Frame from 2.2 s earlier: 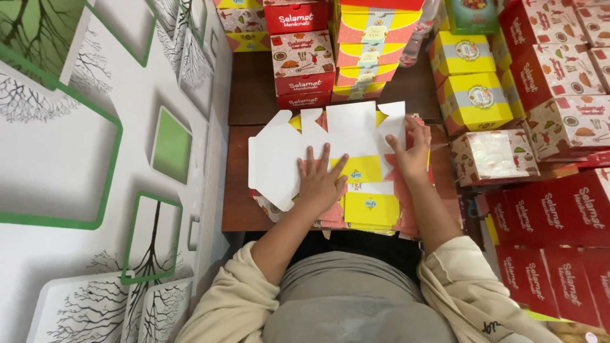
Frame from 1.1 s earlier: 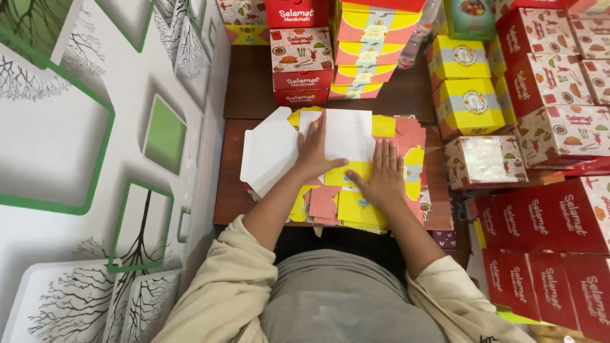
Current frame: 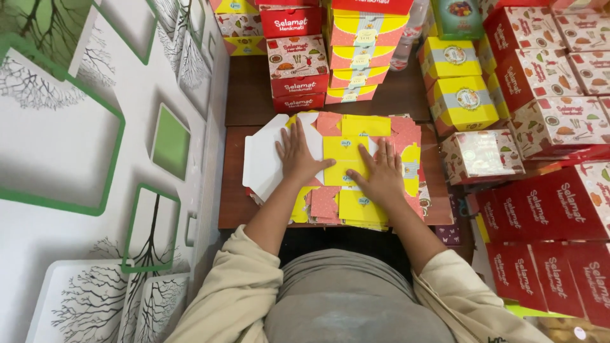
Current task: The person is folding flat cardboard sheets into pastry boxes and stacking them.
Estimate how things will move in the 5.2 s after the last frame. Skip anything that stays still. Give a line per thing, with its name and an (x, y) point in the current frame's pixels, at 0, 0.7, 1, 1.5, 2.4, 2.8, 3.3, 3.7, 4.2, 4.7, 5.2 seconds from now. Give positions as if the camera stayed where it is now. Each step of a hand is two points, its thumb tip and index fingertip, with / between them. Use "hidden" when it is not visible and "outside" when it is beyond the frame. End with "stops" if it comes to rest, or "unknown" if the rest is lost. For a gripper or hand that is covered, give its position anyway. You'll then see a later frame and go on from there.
left hand: (333, 161)/(299, 119) (335, 163)/(322, 142) (315, 156)/(310, 137) (294, 144)/(263, 110) (269, 175)/(249, 147) (290, 202)/(268, 163) (265, 190)/(263, 155) (277, 175)/(275, 142) (312, 180)/(318, 169) (348, 178)/(338, 150) (344, 182)/(340, 155)
right hand: (346, 168)/(359, 146) (348, 168)/(360, 146) (348, 168)/(360, 146) (346, 167)/(359, 145) (349, 167)/(361, 145) (349, 167)/(361, 146) (350, 168)/(362, 146) (350, 169)/(362, 147) (401, 182)/(406, 175) (398, 177)/(398, 170) (373, 173)/(367, 173)

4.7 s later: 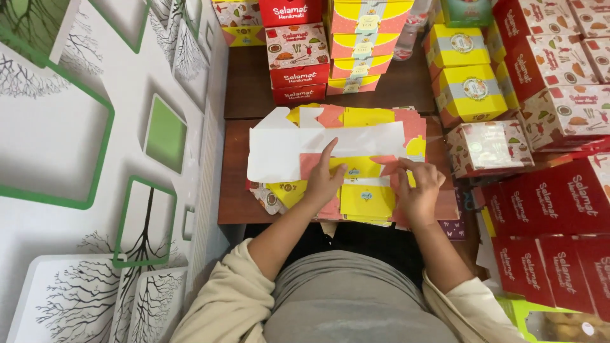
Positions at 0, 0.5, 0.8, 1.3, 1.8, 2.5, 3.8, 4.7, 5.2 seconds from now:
yellow and pink cardboard pastry box: (339, 146) (343, 145) (340, 143) (335, 145) (337, 144) (340, 143) (331, 133) (337, 132) (336, 130)
left hand: (349, 170)/(338, 141) (345, 174)/(341, 146) (318, 166)/(320, 135) (315, 178)/(317, 177) (323, 173)/(329, 168) (340, 178)/(347, 169) (320, 164)/(319, 154) (326, 177)/(327, 154) (325, 180)/(326, 155)
right hand: (401, 169)/(401, 161) (375, 165)/(368, 165) (373, 162)/(370, 159) (369, 164)/(371, 169) (370, 165)/(370, 171) (363, 172)/(362, 176) (353, 172)/(350, 165) (349, 153)/(349, 154) (337, 159)/(335, 160)

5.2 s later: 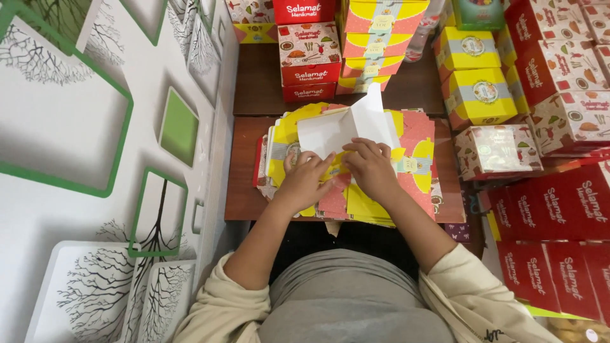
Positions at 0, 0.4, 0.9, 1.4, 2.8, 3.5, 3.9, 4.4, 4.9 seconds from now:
yellow and pink cardboard pastry box: (345, 131) (344, 133) (343, 133) (341, 133) (350, 153) (349, 145) (354, 154) stops
left hand: (333, 182)/(334, 156) (333, 183)/(338, 158) (317, 163)/(315, 163) (329, 165)/(328, 165) (310, 136)/(296, 125) (307, 124)/(305, 113) (317, 151)/(322, 127) (324, 169)/(323, 135) (330, 174)/(324, 136)
right hand: (346, 161)/(343, 162) (345, 159)/(342, 160) (347, 161)/(342, 162) (345, 164)/(339, 163) (387, 130)/(400, 120) (400, 119)/(400, 109) (391, 153)/(396, 135) (379, 165)/(386, 140) (373, 172)/(388, 142)

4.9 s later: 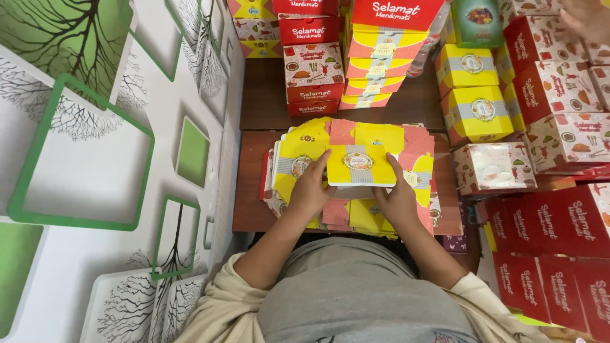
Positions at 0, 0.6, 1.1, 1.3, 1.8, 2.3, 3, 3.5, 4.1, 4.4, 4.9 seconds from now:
yellow and pink cardboard pastry box: (358, 169) (357, 161) (356, 156) (358, 156) (355, 159) (354, 159) (349, 156) (313, 122) (308, 54) (313, 50) (315, 49)
left hand: (334, 185)/(328, 149) (328, 179)/(330, 144) (335, 177)/(337, 165) (333, 178)/(340, 170) (328, 180)/(336, 177) (329, 182)/(333, 179) (335, 188)/(325, 155) (310, 160)/(287, 137) (299, 84)/(272, 60) (302, 87)/(274, 57) (311, 152)/(299, 133)
right hand: (375, 184)/(390, 155) (377, 178)/(384, 149) (377, 180)/(381, 162) (383, 182)/(385, 173) (380, 185)/(380, 180) (380, 186)/(377, 184) (378, 184)/(373, 182) (371, 175)/(368, 171) (370, 178)/(367, 173) (370, 178)/(367, 172) (368, 173)/(366, 164)

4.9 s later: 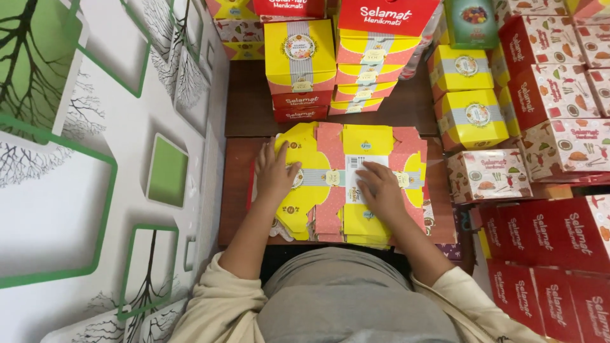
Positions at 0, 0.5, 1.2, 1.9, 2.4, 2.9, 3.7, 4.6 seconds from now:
flat yellow and pink cardboard box sheet: (345, 178) (344, 179) (352, 172) (342, 182) (339, 190) (331, 171) (345, 166) (342, 170)
left hand: (300, 162)/(287, 142) (300, 166)/(274, 143) (275, 156)/(251, 131) (247, 163)/(240, 144) (279, 169)/(270, 159) (294, 161)/(293, 149) (337, 166)/(310, 141) (343, 178)/(340, 156)
right hand: (360, 183)/(357, 173) (387, 175)/(414, 154) (424, 162)/(429, 166) (435, 178)/(431, 162) (402, 179)/(399, 154) (345, 183)/(349, 163) (349, 183)/(354, 161) (345, 165)/(347, 147)

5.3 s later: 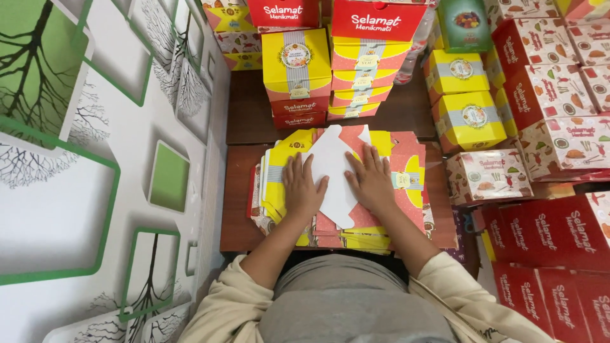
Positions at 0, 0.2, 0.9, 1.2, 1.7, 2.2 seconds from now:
left hand: (326, 177)/(311, 157) (323, 177)/(307, 154) (316, 177)/(298, 152) (290, 173)/(279, 150) (271, 183)/(265, 154) (313, 208)/(316, 201)
right hand: (346, 171)/(346, 154) (347, 171)/(347, 154) (352, 169)/(352, 153) (352, 175)/(366, 149) (406, 178)/(396, 170) (408, 206)/(391, 193)

